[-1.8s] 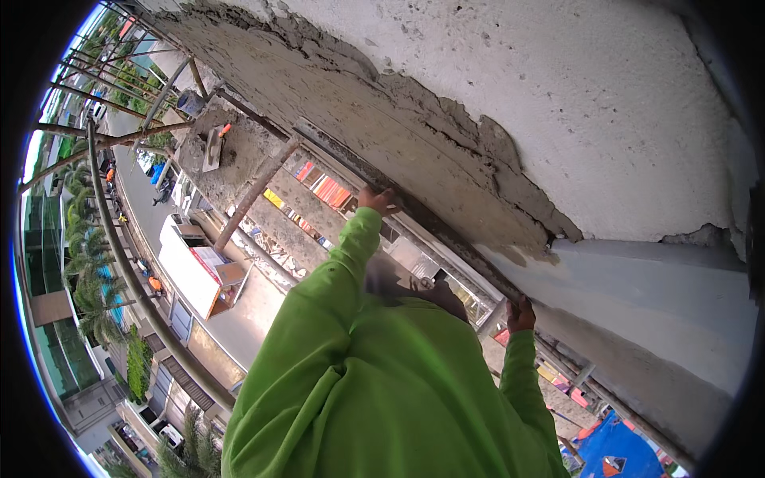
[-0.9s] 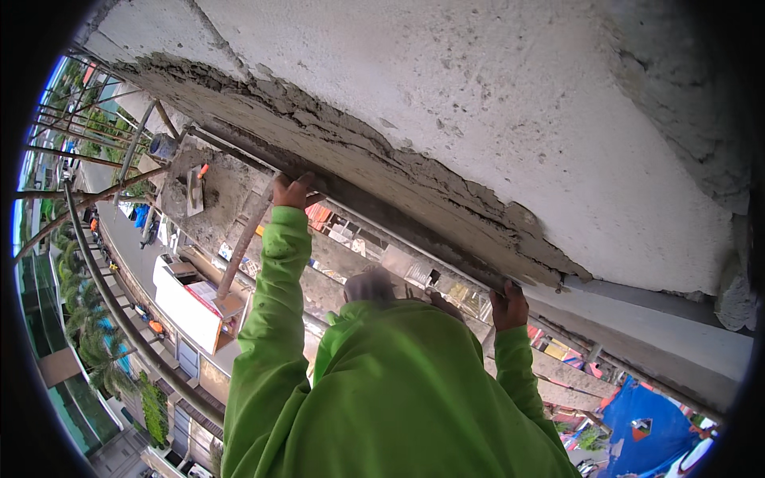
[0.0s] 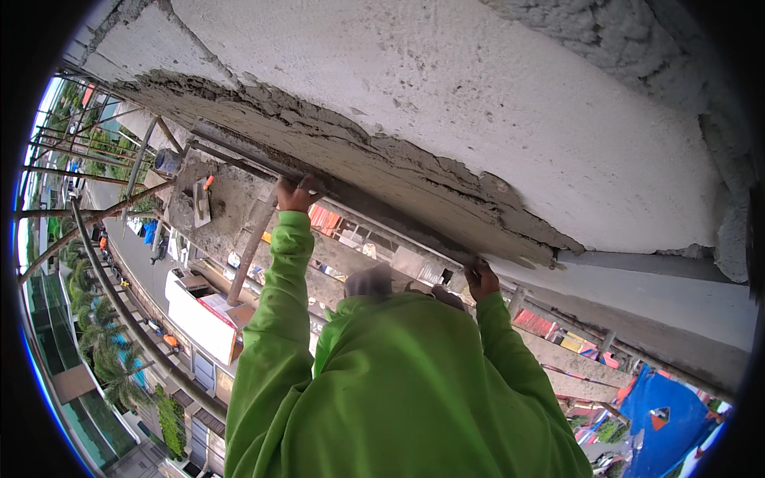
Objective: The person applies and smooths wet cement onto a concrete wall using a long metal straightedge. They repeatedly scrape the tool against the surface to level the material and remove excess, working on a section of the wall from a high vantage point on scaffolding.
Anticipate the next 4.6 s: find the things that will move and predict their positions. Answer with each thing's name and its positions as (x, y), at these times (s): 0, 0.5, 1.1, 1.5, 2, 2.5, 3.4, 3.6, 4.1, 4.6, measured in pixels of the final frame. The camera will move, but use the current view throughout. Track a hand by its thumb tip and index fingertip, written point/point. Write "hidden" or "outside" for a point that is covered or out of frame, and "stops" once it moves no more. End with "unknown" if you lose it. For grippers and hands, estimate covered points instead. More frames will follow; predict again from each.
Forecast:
long metal straightedge: (347, 201) (341, 196) (334, 189) (323, 189) (331, 193) (365, 206) (336, 199) (319, 188) (338, 196) (369, 210)
left hand: (310, 177)/(304, 171) (315, 179)/(305, 169) (315, 175)/(301, 163) (285, 163)/(278, 154) (288, 167)/(277, 159) (311, 172)/(302, 164) (288, 174)/(282, 164) (276, 165)/(268, 155) (290, 167)/(281, 160) (320, 182)/(309, 173)
right hand: (476, 265)/(477, 258) (471, 266)/(471, 259) (476, 262)/(476, 254) (453, 254)/(453, 246) (459, 253)/(458, 246) (493, 278)/(498, 270) (463, 265)/(462, 257) (445, 250)/(443, 243) (472, 263)/(469, 254) (498, 281)/(497, 275)

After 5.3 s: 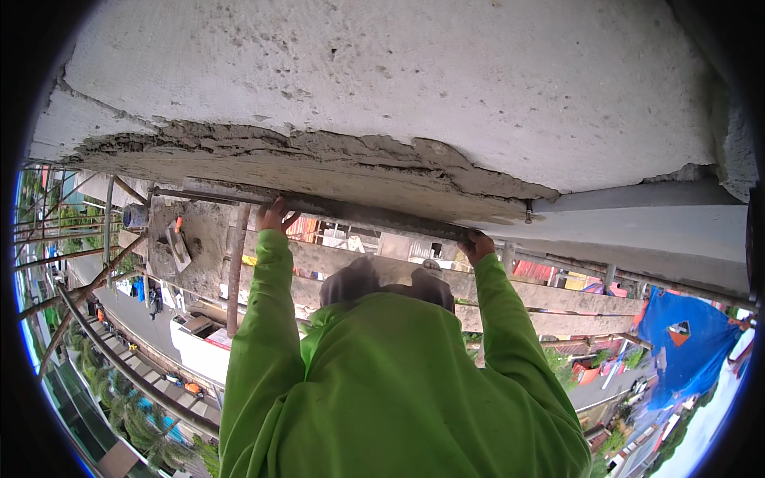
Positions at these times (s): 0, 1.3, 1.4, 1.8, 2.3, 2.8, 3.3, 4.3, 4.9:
long metal straightedge: (341, 213) (332, 210) (334, 209) (348, 213) (375, 219) (339, 211) (288, 200) (370, 217) (274, 192)
left hand: (280, 200)/(274, 198) (279, 199)/(273, 197) (279, 198)/(273, 196) (293, 200)/(285, 199) (321, 206)/(312, 207) (282, 200)/(272, 200) (221, 188)/(219, 185) (313, 207)/(312, 207) (206, 182)/(207, 182)
right hand: (472, 232)/(470, 226) (462, 236)/(460, 227) (463, 236)/(461, 227) (471, 241)/(471, 231) (497, 239)/(496, 230) (478, 235)/(478, 226) (447, 226)/(443, 218) (504, 236)/(503, 230) (463, 221)/(464, 213)

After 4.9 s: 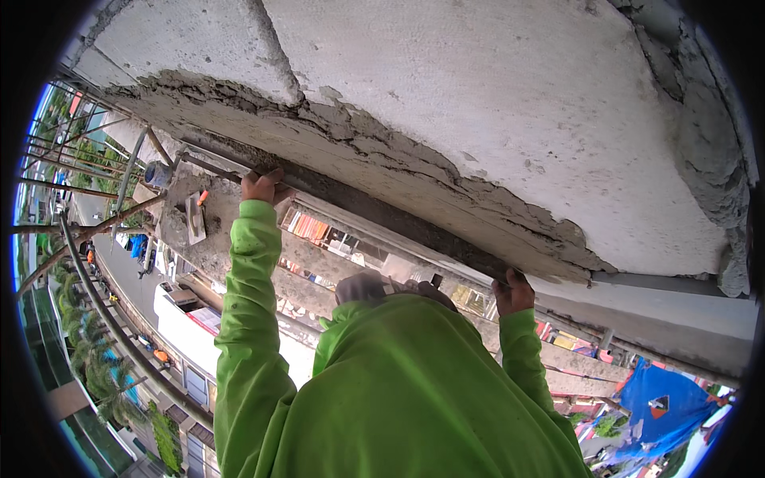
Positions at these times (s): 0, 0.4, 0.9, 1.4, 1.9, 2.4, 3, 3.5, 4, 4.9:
long metal straightedge: (353, 202) (316, 207) (263, 243) (235, 227) (193, 210) (158, 213) (162, 211) (158, 213) (193, 244) (326, 243)
left hand: (279, 169)/(277, 169) (249, 175)/(249, 176) (228, 243)/(229, 241) (159, 385)/(160, 393) (162, 365)/(155, 378) (159, 366)/(153, 375) (160, 367)/(154, 375) (142, 349)/(131, 361) (163, 301)/(162, 308) (228, 189)/(237, 192)
right hand: (513, 271)/(514, 264) (501, 281)/(499, 273) (453, 271)/(446, 262) (357, 224)/(351, 220) (223, 171)/(229, 168) (154, 188)/(156, 186) (162, 187)/(163, 184) (178, 176)/(179, 176) (260, 216)/(257, 212) (438, 293)/(434, 288)

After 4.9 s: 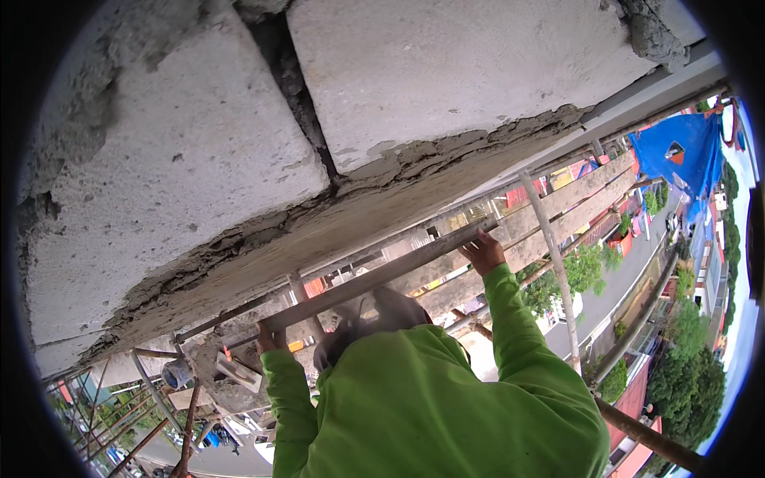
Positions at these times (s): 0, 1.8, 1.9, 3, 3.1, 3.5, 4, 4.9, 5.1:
long metal straightedge: (373, 280) (383, 236) (383, 234) (301, 269) (290, 275) (314, 275) (384, 234) (285, 277) (277, 290)
left hand: (256, 325)/(264, 318) (324, 264)/(322, 261) (324, 265)/(322, 261) (220, 306)/(219, 303) (207, 311)/(205, 309) (240, 313)/(242, 309) (319, 264)/(322, 262) (211, 315)/(213, 310) (207, 325)/(208, 323)
right hand: (480, 230)/(473, 230) (486, 187)/(486, 184) (487, 188)/(486, 184) (430, 220)/(435, 209) (422, 218)/(424, 210) (439, 211)/(435, 208) (492, 183)/(490, 178) (416, 216)/(414, 211) (390, 235)/(385, 230)

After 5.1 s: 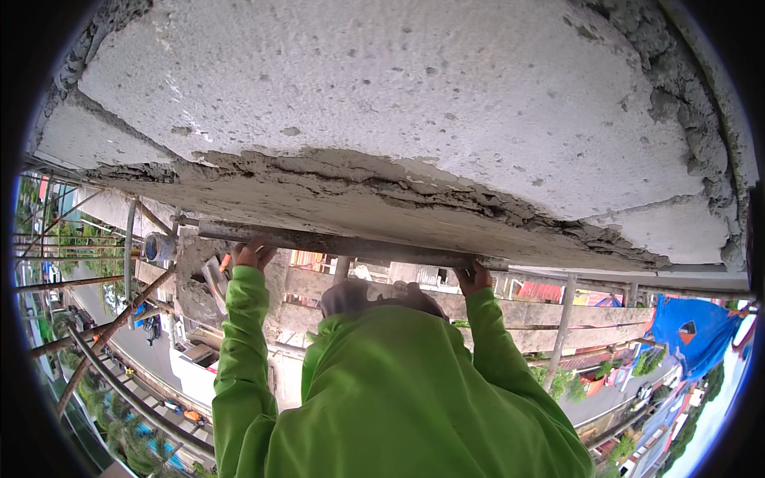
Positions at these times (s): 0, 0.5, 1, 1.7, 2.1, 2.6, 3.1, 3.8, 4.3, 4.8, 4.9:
long metal straightedge: (353, 247) (311, 233) (371, 241) (398, 253) (305, 235) (360, 241) (443, 252) (499, 262) (464, 253) (432, 247) (415, 243)
left hand: (259, 234)/(259, 231) (209, 213)/(206, 211) (268, 223)/(265, 220) (300, 234)/(297, 233) (203, 216)/(201, 215) (254, 220)/(250, 218) (324, 235)/(321, 231) (420, 256)/(420, 256) (365, 241)/(369, 239) (297, 230)/(303, 229) (276, 230)/(282, 228)
right hand: (472, 263)/(468, 257) (421, 253)/(415, 246) (488, 265)/(486, 254) (502, 277)/(500, 272) (402, 250)/(398, 246) (469, 258)/(466, 251) (540, 273)/(546, 268) (601, 276)/(599, 271) (586, 274)/(585, 266) (580, 273)/(578, 264) (569, 270)/(566, 261)

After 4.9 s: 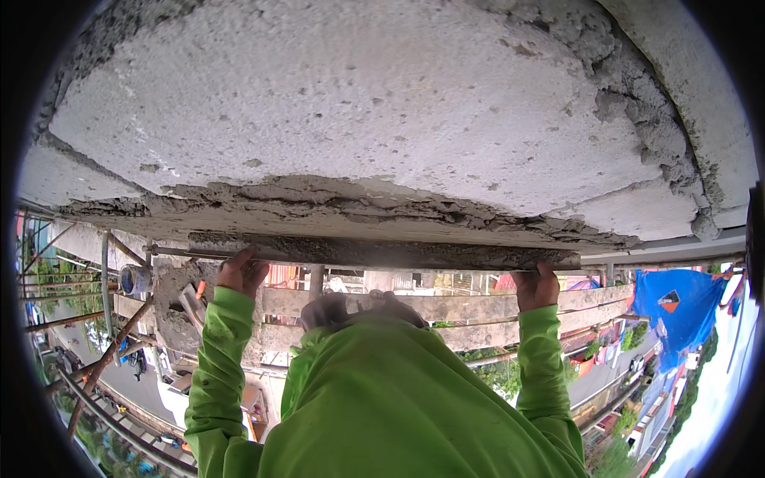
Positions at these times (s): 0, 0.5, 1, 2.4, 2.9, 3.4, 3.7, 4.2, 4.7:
long metal straightedge: (385, 253) (267, 331) (185, 370) (175, 335) (143, 363) (199, 364) (264, 316) (395, 287) (455, 261)
left hand: (248, 251)/(254, 249) (187, 349)/(194, 350) (137, 424)/(136, 426) (172, 339)/(172, 341) (139, 379)/(134, 375) (116, 391)/(103, 382) (163, 321)/(161, 312) (268, 276)/(270, 274) (322, 257)/(325, 255)
right hand: (541, 263)/(537, 254) (394, 297)/(383, 290) (342, 297)/(336, 299) (382, 292)/(384, 295) (374, 290)/(374, 292) (366, 311)/(364, 305) (387, 315)/(386, 315) (479, 290)/(478, 288) (540, 261)/(541, 253)

